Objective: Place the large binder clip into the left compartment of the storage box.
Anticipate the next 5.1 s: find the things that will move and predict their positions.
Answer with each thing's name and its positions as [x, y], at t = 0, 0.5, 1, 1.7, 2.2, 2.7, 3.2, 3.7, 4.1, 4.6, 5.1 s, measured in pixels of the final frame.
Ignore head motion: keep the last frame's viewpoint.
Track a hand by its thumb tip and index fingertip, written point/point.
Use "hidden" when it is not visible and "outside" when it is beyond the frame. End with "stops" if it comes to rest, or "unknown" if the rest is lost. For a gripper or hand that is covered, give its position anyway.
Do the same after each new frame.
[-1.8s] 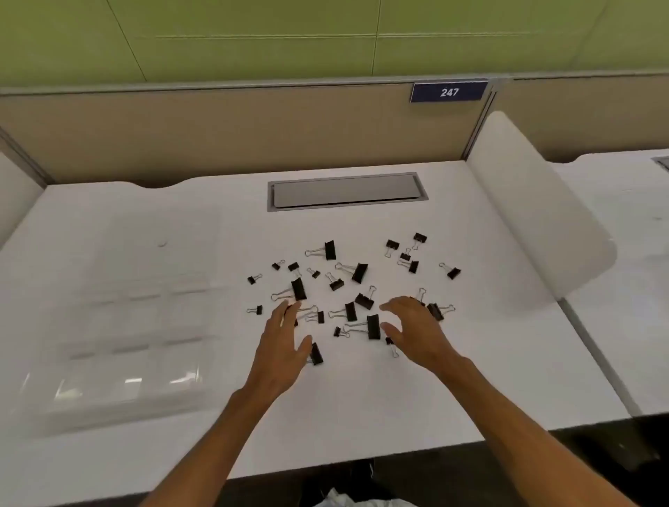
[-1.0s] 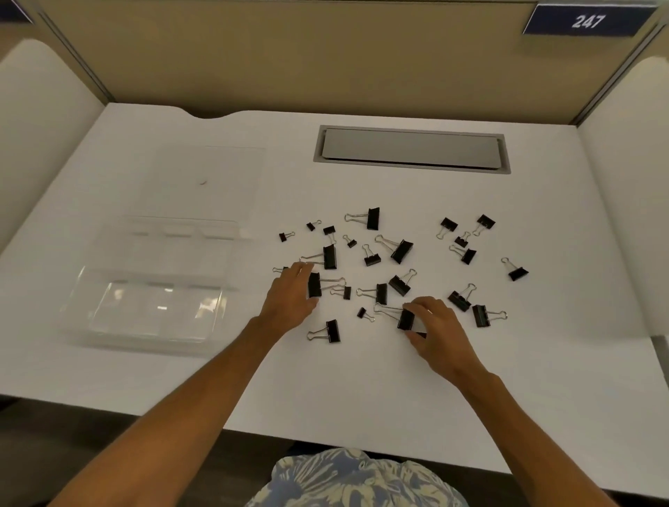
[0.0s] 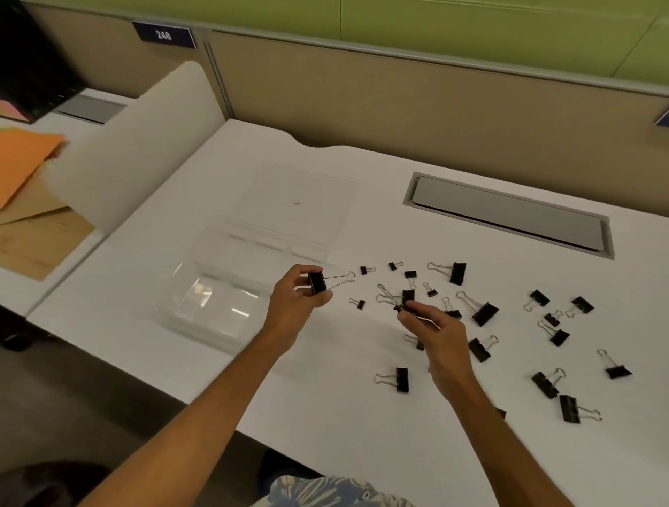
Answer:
large black binder clip: [319, 281] [213, 239] [218, 247] [218, 255] [222, 259] stops
large black binder clip: [403, 306] [278, 254] [240, 244] [232, 253] [238, 255] [246, 249] stops
left hand: [332, 295]/[322, 273] [211, 243]/[213, 220] [222, 243]/[205, 238] [201, 232]/[205, 226] [210, 238]/[215, 228] [262, 248]/[269, 241] [327, 288]/[336, 279] [393, 336]/[395, 318] [416, 327]/[414, 292] [416, 317]/[416, 285] [419, 313]/[417, 283]
right hand: [402, 316]/[407, 302] [264, 252]/[275, 247] [221, 245]/[234, 237] [211, 250]/[228, 243] [223, 253]/[232, 251] [292, 269]/[299, 263] [371, 317]/[377, 311] [453, 361]/[453, 353] [482, 337]/[484, 326] [479, 326]/[494, 301] [488, 324]/[498, 304]

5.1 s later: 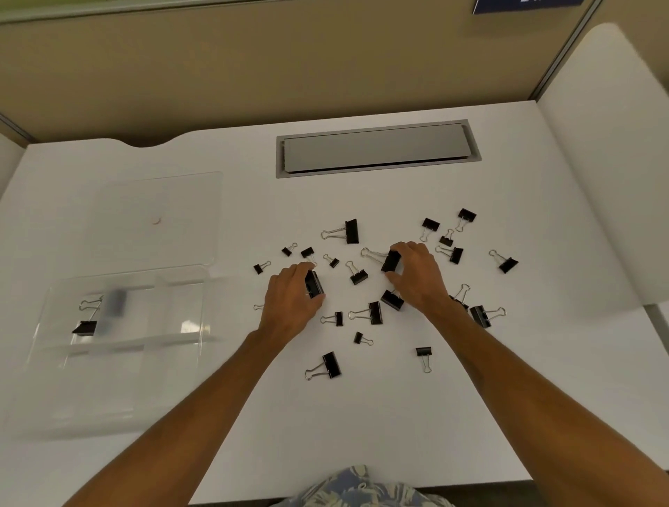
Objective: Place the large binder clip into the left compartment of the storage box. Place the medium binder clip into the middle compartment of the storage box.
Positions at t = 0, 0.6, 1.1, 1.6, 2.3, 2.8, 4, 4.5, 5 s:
large black binder clip: [313, 283] [294, 313] [216, 331] [94, 327] [66, 300] [84, 292] [100, 298] [89, 301] [89, 301]
large black binder clip: [391, 261] [372, 304] [290, 328] [170, 331] [78, 329] [83, 325] stops
left hand: [323, 293]/[310, 262] [310, 333]/[294, 300] [226, 356]/[198, 321] [79, 358]/[55, 320] [32, 320]/[26, 291] [54, 295]/[40, 306] [51, 309]/[62, 296] [119, 344]/[131, 327] [225, 394]/[235, 371]
right hand: [390, 273]/[394, 249] [366, 322]/[374, 291] [284, 352]/[289, 318] [151, 355]/[158, 326] [48, 347]/[69, 318] [63, 341]/[75, 314] [83, 331]/[87, 317] [163, 367]/[166, 351] [282, 421]/[283, 403]

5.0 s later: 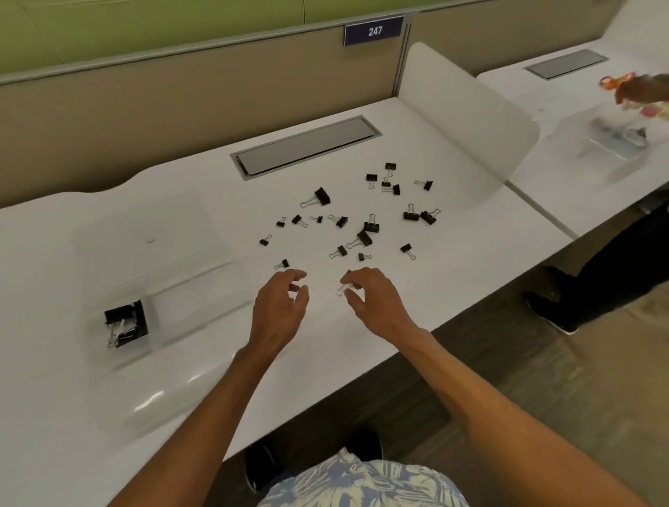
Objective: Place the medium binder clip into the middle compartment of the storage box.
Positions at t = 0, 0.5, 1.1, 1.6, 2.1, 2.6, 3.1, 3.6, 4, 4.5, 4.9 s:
large black binder clip: [322, 197] [322, 197] [322, 197] [322, 197] [322, 199] [330, 202] [296, 232] [216, 264] [136, 302] [136, 321] [128, 316]
left hand: [304, 285]/[303, 272] [344, 271]/[341, 257] [327, 224]/[316, 210] [323, 212]/[303, 195] [320, 210]/[297, 197] [315, 223]/[299, 212] [272, 251]/[253, 239] [171, 295]/[156, 282] [83, 327]/[81, 306] [76, 330]/[77, 306] [92, 320]/[92, 297]
right hand: [348, 291]/[344, 282] [389, 264]/[385, 253] [363, 217]/[357, 209] [335, 202]/[328, 186] [328, 201]/[318, 189] [332, 207]/[328, 195] [301, 238]/[293, 224] [215, 272]/[213, 255] [132, 312]/[128, 292] [125, 330]/[122, 310] [128, 311]/[126, 301]

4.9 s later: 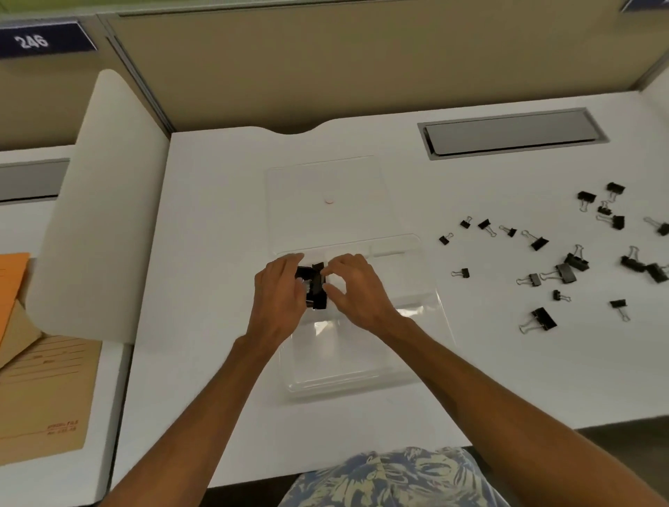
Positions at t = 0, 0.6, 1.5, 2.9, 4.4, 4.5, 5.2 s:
medium black binder clip: [565, 273] [565, 273] [565, 273] [571, 266] [447, 277] [420, 278] [343, 264]
medium black binder clip: [577, 261] [577, 261] [577, 261] [584, 258] [485, 261] [461, 262] [365, 286]
left hand: [297, 283]/[299, 259] [414, 282]/[423, 259] [585, 336]/[580, 299] [589, 273]/[576, 256] [464, 283]/[449, 277] [435, 286]/[419, 279] [346, 264]/[343, 264]
right hand: [327, 284]/[325, 272] [463, 284]/[458, 273] [645, 323]/[636, 313] [592, 267]/[586, 246] [500, 261]/[493, 255] [477, 262]/[468, 255] [369, 282]/[369, 279]

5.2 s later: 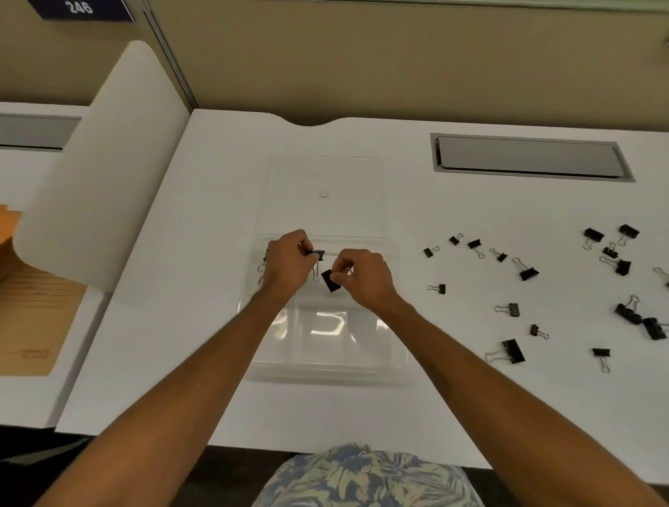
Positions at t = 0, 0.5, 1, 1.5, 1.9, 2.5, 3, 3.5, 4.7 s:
medium black binder clip: [316, 255] [321, 267] stops
medium black binder clip: [512, 351] [512, 351] [512, 351] [512, 351] [513, 351] [515, 352] [515, 339] [586, 314] [584, 303]
medium black binder clip: [628, 314] [628, 314] [628, 314] [628, 314] [628, 314] [628, 314] [628, 314] [629, 313] [610, 304]
left hand: [316, 256]/[312, 254] [322, 258]/[317, 257] [334, 249]/[339, 243] [411, 268]/[416, 257] [494, 307]/[498, 294] [547, 371]/[527, 336] [538, 354]/[526, 330] [613, 331]/[602, 304] [617, 313]/[592, 289]
right hand: [335, 277]/[335, 274] [334, 283]/[326, 274] [358, 264]/[351, 257] [440, 281]/[430, 274] [529, 326]/[516, 319] [604, 367]/[592, 359] [610, 351]/[600, 344] [644, 328]/[640, 319] [625, 299]/[622, 299]

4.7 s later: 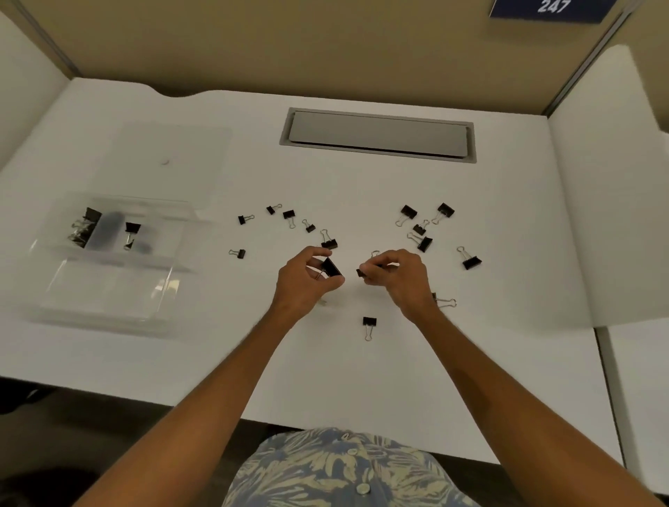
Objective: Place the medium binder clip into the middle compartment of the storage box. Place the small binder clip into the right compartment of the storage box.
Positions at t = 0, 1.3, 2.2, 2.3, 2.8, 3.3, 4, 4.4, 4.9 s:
medium black binder clip: [330, 269] [97, 254] [116, 224] [119, 225] [122, 227] stops
medium black binder clip: [365, 273] [146, 261] [118, 241] [123, 246] stops
left hand: [343, 277]/[331, 254] [73, 257]/[79, 249] [103, 214]/[104, 210] [107, 215]/[107, 213] [105, 214]/[113, 210] [100, 211]/[109, 208] [173, 255]/[179, 253] [245, 303]/[252, 300] [314, 307]/[321, 307]
right hand: [363, 266]/[366, 267] [125, 256]/[133, 233] [104, 227]/[106, 232] [109, 229]/[114, 233] [117, 230]/[126, 232] [129, 223]/[133, 220] [216, 268]/[221, 255] [299, 316]/[301, 303] [380, 327]/[378, 317]

